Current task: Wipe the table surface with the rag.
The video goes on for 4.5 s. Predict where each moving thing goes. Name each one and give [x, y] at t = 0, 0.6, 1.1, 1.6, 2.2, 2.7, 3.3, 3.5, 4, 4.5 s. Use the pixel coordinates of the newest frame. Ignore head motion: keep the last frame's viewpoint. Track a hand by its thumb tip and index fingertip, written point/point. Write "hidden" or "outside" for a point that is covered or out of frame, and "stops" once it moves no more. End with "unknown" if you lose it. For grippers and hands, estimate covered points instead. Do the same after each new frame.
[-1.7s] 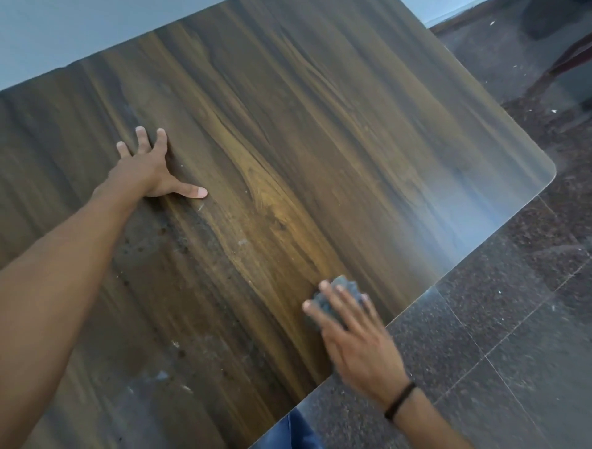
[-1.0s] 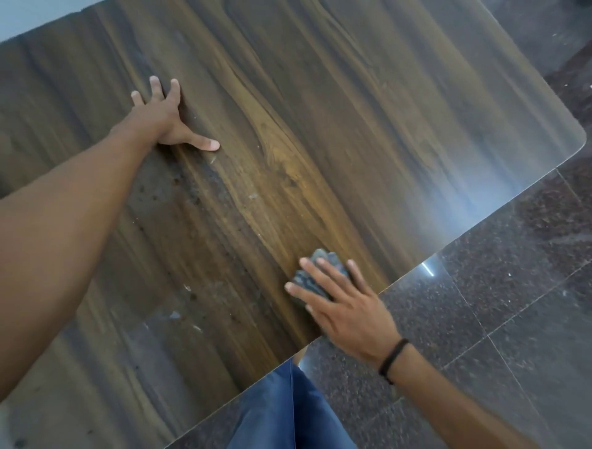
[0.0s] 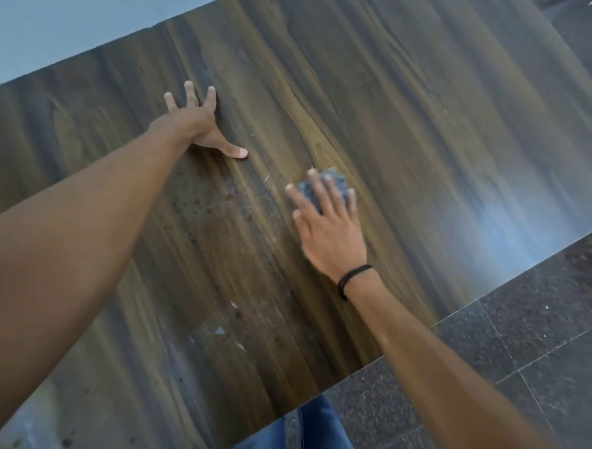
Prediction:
blue-grey checked rag: [322, 193] [336, 142] [291, 152] [277, 93] [264, 49] [220, 43] [206, 27] [226, 18] [209, 38] [184, 28]
left hand: [252, 156]/[209, 90] [251, 155]/[212, 89] [223, 128]/[188, 64] [221, 131]/[187, 63] [220, 134]/[170, 62] [220, 132]/[171, 60] [217, 132]/[171, 62] [195, 115]/[153, 47] [196, 120]/[157, 49] [193, 121]/[150, 52]
right hand: [302, 213]/[296, 186] [314, 155]/[309, 130] [281, 171]/[266, 148] [261, 105]/[255, 80] [248, 55]/[243, 30] [212, 56]/[198, 32] [196, 38]/[187, 6] [208, 22]/outside [199, 45]/[196, 21] [171, 39]/[159, 13]

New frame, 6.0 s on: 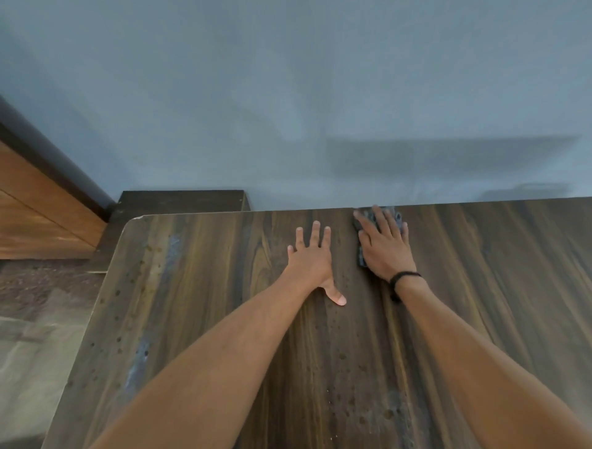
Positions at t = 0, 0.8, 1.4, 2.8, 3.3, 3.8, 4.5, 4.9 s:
blue-grey checked rag: [377, 227] [386, 228] [364, 223] [350, 229] [339, 216] [347, 237] [332, 221] [340, 255]
left hand: [341, 302]/[325, 226] [326, 291]/[320, 225] [312, 306]/[308, 235] [309, 308]/[293, 232] [309, 307]/[292, 232] [288, 300]/[273, 229] stops
right hand: [364, 232]/[360, 210] [368, 221]/[365, 208] [351, 227]/[347, 205] [337, 233]/[332, 210] [323, 219]/[322, 198] [336, 244]/[332, 218] [316, 226]/[315, 204] [326, 262]/[320, 237]

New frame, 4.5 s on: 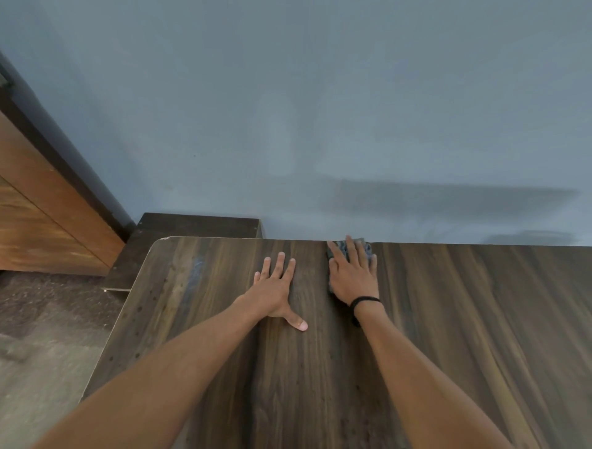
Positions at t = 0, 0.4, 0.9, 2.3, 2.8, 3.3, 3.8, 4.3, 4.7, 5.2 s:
blue-grey checked rag: [349, 256] [356, 288] [396, 305] [418, 380] [396, 408] [398, 420] [419, 441] outside outside outside
left hand: [303, 330]/[291, 258] [304, 333]/[292, 261] [303, 327]/[291, 258] [313, 376]/[304, 299] [314, 377]/[304, 304] [314, 414]/[304, 320] [314, 412]/[303, 320] [316, 409]/[301, 333] stops
right hand: [333, 259]/[333, 238] [342, 294]/[337, 269] [377, 309]/[376, 282] [400, 387]/[395, 352] [381, 417]/[374, 379] [380, 431]/[376, 388] outside/[393, 405] outside/[393, 430] outside/[409, 409] outside

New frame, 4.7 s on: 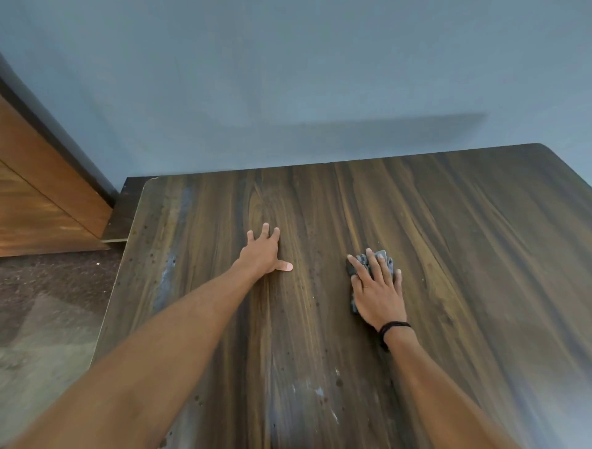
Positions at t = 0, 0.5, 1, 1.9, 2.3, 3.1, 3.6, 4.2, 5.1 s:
blue-grey checked rag: [370, 271] [362, 313] [366, 376] [389, 435] [373, 418] [330, 349] [329, 292] [318, 237] [296, 199]
left hand: [290, 267]/[274, 226] [290, 267]/[275, 228] [297, 279]/[275, 230] [296, 277]/[274, 236] [296, 275]/[273, 234] [295, 278]/[273, 236] [272, 252]/[257, 207] [269, 252]/[252, 204] [260, 234]/[245, 189]
right hand: [356, 276]/[353, 254] [349, 321]/[342, 295] [352, 392]/[341, 359] outside/[358, 429] [357, 437]/[343, 403] [311, 370]/[304, 341] [309, 303]/[307, 276] [301, 246]/[300, 223] [280, 205]/[281, 188]

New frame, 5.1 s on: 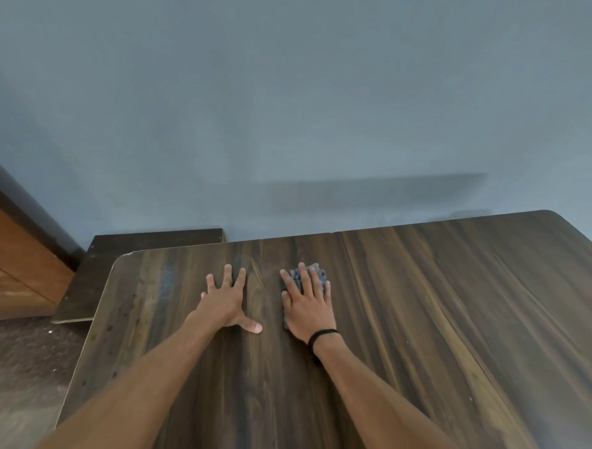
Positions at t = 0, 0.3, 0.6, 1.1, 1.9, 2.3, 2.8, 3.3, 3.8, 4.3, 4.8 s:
blue-grey checked rag: [303, 282] [296, 261] [293, 248] [276, 256] [253, 279] [261, 258] [257, 297] [293, 306] [281, 343] [277, 441] outside
left hand: [260, 330]/[241, 267] [259, 330]/[241, 266] [258, 329]/[240, 266] [258, 331]/[243, 268] [215, 343]/[218, 270] [214, 341]/[217, 269] [215, 342]/[216, 272] [213, 365]/[214, 287] [214, 364]/[212, 291] outside/[210, 348] outside/[208, 373]
right hand: [285, 291]/[285, 268] [278, 267]/[279, 246] [276, 251]/[277, 233] [267, 261]/[262, 242] [244, 289]/[236, 268] [253, 264]/[243, 247] [251, 315]/[239, 292] [283, 320]/[274, 295] [278, 360]/[257, 339] outside/[247, 444] outside

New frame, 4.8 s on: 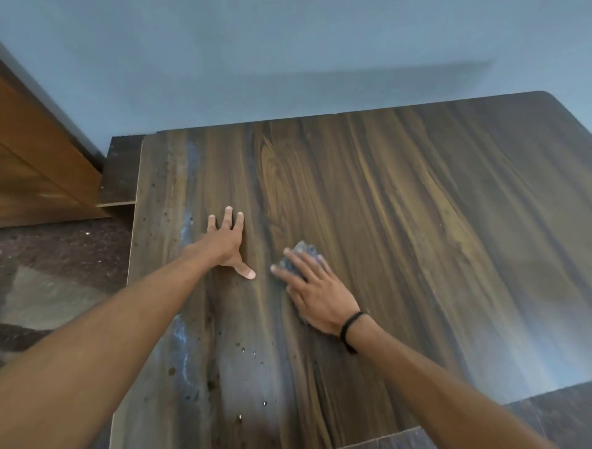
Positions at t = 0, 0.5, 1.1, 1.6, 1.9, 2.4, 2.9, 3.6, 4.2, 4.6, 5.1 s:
blue-grey checked rag: [300, 264] [324, 311] [353, 384] [326, 368] [293, 368] [300, 330] [307, 370] [290, 284] [253, 264] [271, 216] [265, 189]
left hand: [252, 279]/[239, 212] [258, 306]/[241, 234] [258, 308]/[238, 238] [257, 305]/[237, 238] [260, 306]/[238, 238] [232, 291]/[225, 219] [231, 290]/[224, 220] [214, 263]/[217, 199] [213, 263]/[218, 198] [204, 233]/[208, 173] [208, 211]/[209, 156]
right hand: [293, 283]/[279, 261] [316, 338]/[300, 311] [351, 417]/[330, 388] [312, 396]/[298, 362] [282, 397]/[267, 365] [286, 347]/[280, 317] [302, 396]/[283, 367] [276, 301]/[269, 274] [247, 281]/[234, 259] [263, 226]/[256, 204] [259, 198]/[250, 179]

